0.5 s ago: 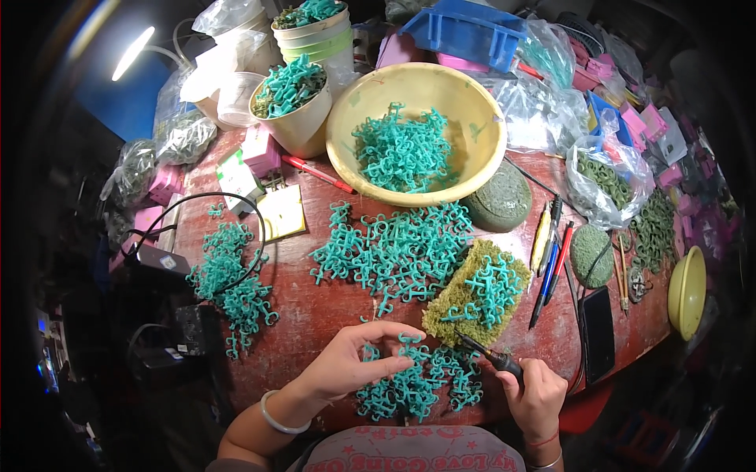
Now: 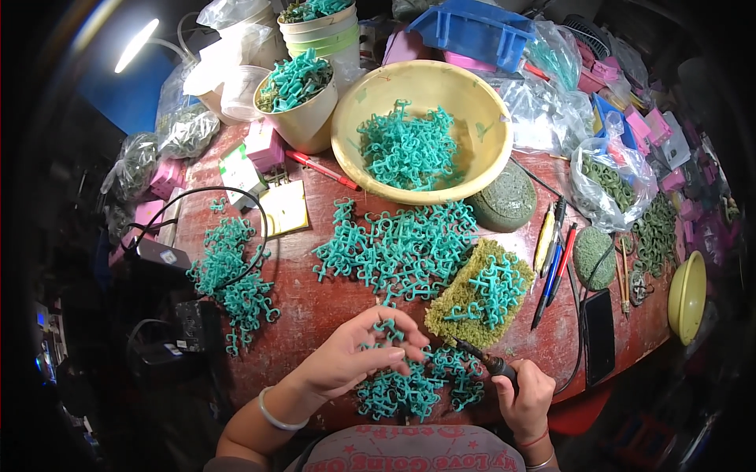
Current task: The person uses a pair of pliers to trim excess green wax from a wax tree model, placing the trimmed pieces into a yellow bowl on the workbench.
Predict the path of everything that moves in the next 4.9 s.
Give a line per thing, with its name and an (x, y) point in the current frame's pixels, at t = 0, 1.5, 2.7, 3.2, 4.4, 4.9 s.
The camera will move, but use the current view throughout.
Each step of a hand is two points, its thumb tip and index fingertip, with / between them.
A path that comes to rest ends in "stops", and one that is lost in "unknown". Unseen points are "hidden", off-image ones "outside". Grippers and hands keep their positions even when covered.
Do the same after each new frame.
teal wax tree piece: (386, 334) (379, 332) (384, 328) (368, 316) (395, 338) (398, 342)
left hand: (401, 355)/(410, 327) (394, 348)/(399, 313) (401, 342)/(402, 327) (387, 332)/(387, 311) (400, 353)/(397, 332) (411, 357)/(418, 333)
right hand: (491, 376)/(512, 372) (490, 375)/(510, 371) (491, 374)/(510, 370) (505, 376)/(528, 371) (500, 374)/(519, 368) (486, 377)/(508, 369)

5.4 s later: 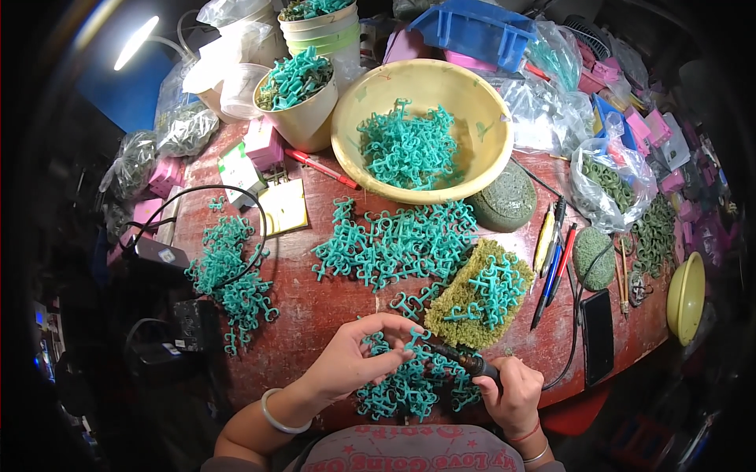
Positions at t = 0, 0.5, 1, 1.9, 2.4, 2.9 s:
black-handled soldering iron: (471, 363) (471, 363) (469, 364) (479, 363) (473, 363) (495, 357)
right hand: (467, 378)/(492, 370) (467, 378)/(492, 372) (467, 380)/(492, 372) (479, 377)/(502, 370) (467, 377)/(491, 370) (491, 373)/(517, 371)

